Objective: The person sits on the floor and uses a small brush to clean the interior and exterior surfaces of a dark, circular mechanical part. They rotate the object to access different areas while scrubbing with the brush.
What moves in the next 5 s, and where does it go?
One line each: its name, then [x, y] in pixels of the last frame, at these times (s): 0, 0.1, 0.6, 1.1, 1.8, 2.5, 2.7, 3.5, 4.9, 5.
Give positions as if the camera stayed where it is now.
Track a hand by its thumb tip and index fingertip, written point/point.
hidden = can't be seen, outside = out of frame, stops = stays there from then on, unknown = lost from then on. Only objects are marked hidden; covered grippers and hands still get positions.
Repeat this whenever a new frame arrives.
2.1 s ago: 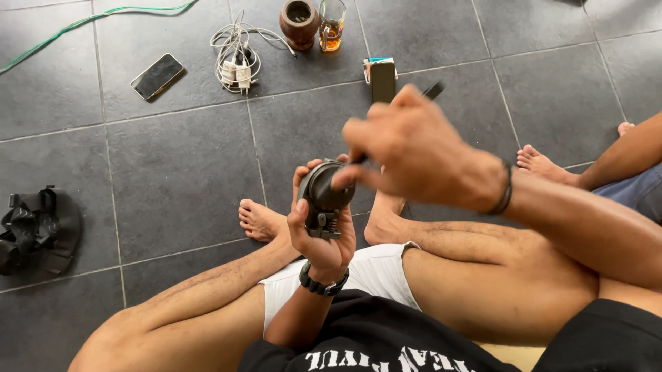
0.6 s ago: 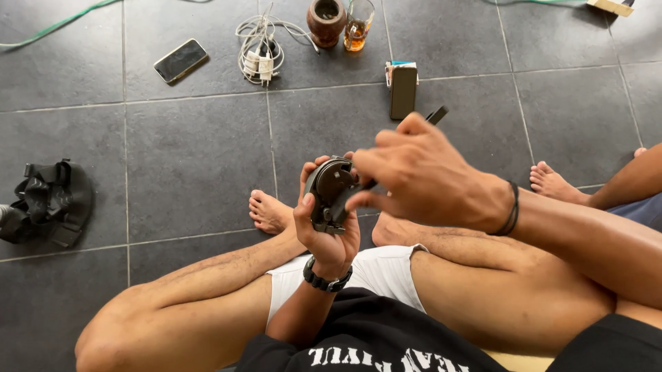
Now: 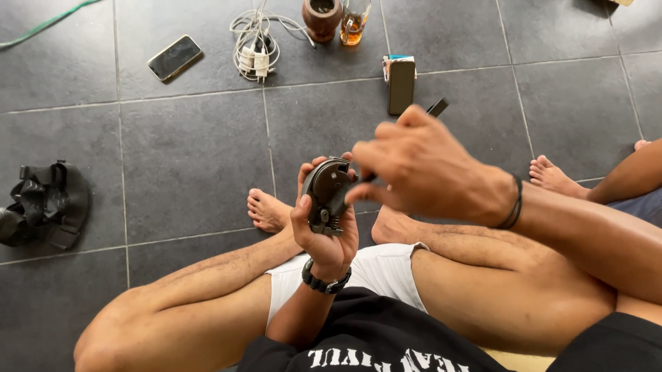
dark round metal mechanical part: [327, 194] [327, 193] [328, 194] [331, 193] [331, 193] [335, 191] [332, 192] [342, 195] [349, 198] [348, 199]
small black brush: [368, 179] [380, 158] [376, 161] [376, 180] [385, 169] [389, 153] [375, 176] [389, 154] [379, 181] [378, 177]
left hand: [306, 198]/[313, 168] [306, 197]/[310, 167] [307, 199]/[312, 168] [311, 197]/[318, 167] [310, 194]/[316, 166] [315, 195]/[322, 164] [315, 194]/[321, 165] [324, 204]/[327, 172] [334, 200]/[341, 173] [333, 200]/[342, 173]
right hand: [345, 203]/[373, 176] [355, 180]/[386, 152] [351, 185]/[380, 156] [353, 205]/[380, 176] [361, 192]/[395, 163] [361, 177]/[393, 149] [349, 200]/[380, 171] [358, 180]/[391, 151] [357, 195]/[386, 166] [353, 203]/[384, 170]

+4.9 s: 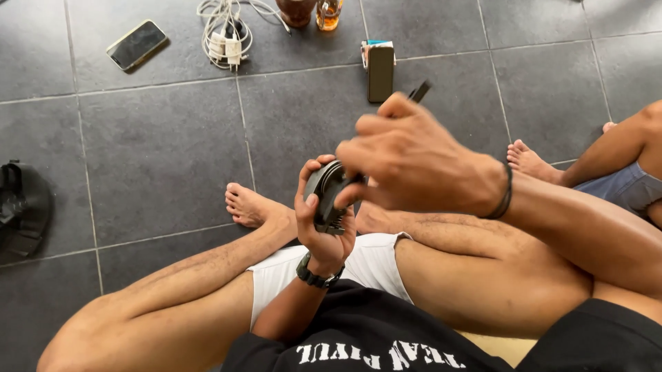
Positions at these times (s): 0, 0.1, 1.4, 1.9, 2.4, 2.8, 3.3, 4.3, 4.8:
dark round metal mechanical part: [329, 195] [328, 196] [332, 183] [343, 180] [347, 174] [339, 180] [331, 177] [326, 184] [325, 186]
small black brush: [358, 178] [357, 173] [377, 166] [378, 172] [392, 161] [371, 163] [361, 181] [353, 189] [342, 204]
left hand: [313, 198]/[319, 169] [312, 197]/[320, 169] [345, 196]/[325, 166] [368, 189]/[327, 155] [313, 183]/[329, 130] [317, 166]/[350, 141] [307, 169]/[329, 138] [301, 175]/[324, 148] [301, 180]/[326, 153]
right hand: [336, 193]/[365, 162] [332, 201]/[363, 166] [357, 176]/[357, 159] [348, 193]/[339, 158] [354, 181]/[347, 150] [354, 176]/[361, 149] [399, 180]/[365, 169] [392, 193]/[367, 182] [373, 208]/[357, 195]

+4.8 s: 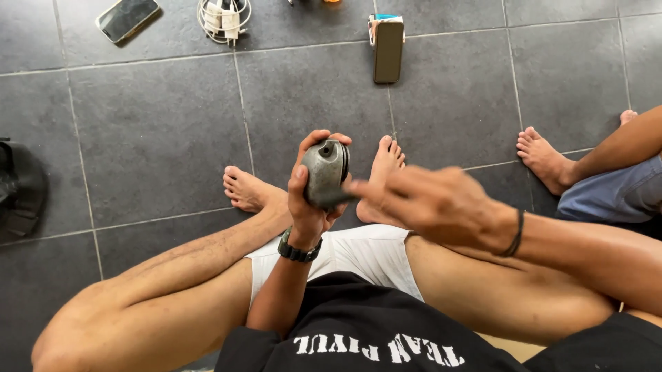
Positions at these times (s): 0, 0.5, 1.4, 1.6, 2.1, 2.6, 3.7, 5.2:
dark round metal mechanical part: [326, 173] [324, 172] [323, 172] [325, 173] [326, 172] [333, 174] [347, 181] [356, 195]
small black brush: [343, 194] [340, 199] [354, 179] [358, 168] [353, 179] [347, 188] [368, 177] [378, 182]
left hand: [300, 166]/[328, 136] [293, 162]/[326, 135] [338, 228]/[321, 129] [362, 204]/[321, 125] [360, 189]/[322, 127] [361, 189]/[332, 130] [362, 195]/[352, 139] [371, 206]/[370, 147]
right hand: [376, 199]/[359, 185] [387, 193]/[356, 189] [397, 174]/[369, 166] [398, 167]/[373, 158] [394, 174]/[364, 164] [378, 191]/[357, 175] [390, 152]/[372, 164] [357, 205]/[396, 175]

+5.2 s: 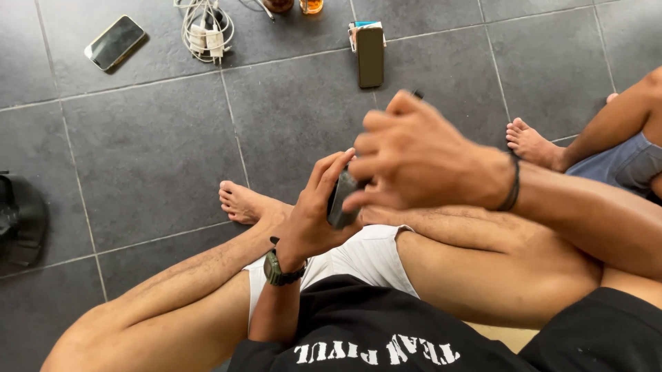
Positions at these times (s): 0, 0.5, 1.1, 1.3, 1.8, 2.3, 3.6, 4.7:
dark round metal mechanical part: [342, 200] [344, 211] [341, 198] [337, 203] [341, 202] [343, 201] [342, 196] [337, 184]
small black brush: [360, 186] [361, 200] [364, 159] [354, 182] [357, 182] [363, 188] [356, 193] [360, 181]
left hand: [358, 210]/[350, 153] [361, 218]/[350, 157] [353, 211]/[341, 152] [349, 211]/[340, 152] [349, 213]/[343, 153] [358, 211]/[346, 153] [363, 208]/[342, 147] [369, 211]/[337, 144]
right hand: [342, 211]/[377, 178] [341, 228]/[377, 197] [339, 184]/[386, 155] [335, 210]/[371, 174] [338, 210]/[373, 176] [345, 216]/[378, 183] [336, 213]/[376, 181] [340, 204]/[378, 170]

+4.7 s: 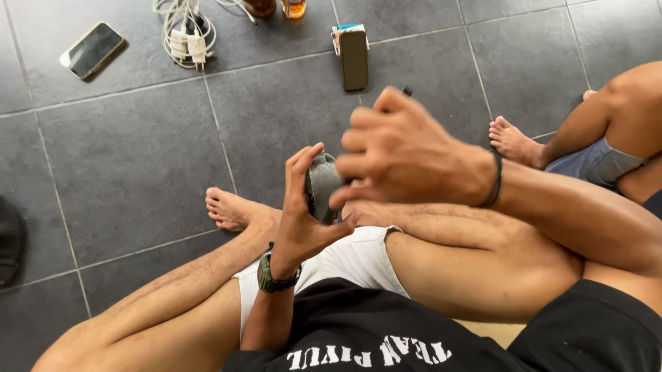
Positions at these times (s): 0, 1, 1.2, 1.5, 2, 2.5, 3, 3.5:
dark round metal mechanical part: [324, 187] [317, 175] [309, 170] [310, 160] [304, 159] [301, 164] [295, 163] [290, 165]
small black brush: [346, 183] [350, 170] [344, 172] [354, 135] [354, 152] [342, 150] [337, 157] [332, 146]
left hand: [357, 213]/[321, 147] [295, 191]/[303, 148] [297, 169]/[291, 147] [300, 159]/[291, 142] [294, 158]/[286, 143] [290, 162]/[282, 147] [285, 162]/[275, 149] [278, 163]/[268, 150]
right hand: [327, 207]/[364, 172] [331, 197]/[371, 159] [327, 193]/[367, 158] [336, 155]/[376, 124] [338, 170]/[373, 143] [330, 169]/[372, 137] [320, 176]/[360, 145] [318, 162]/[363, 134]

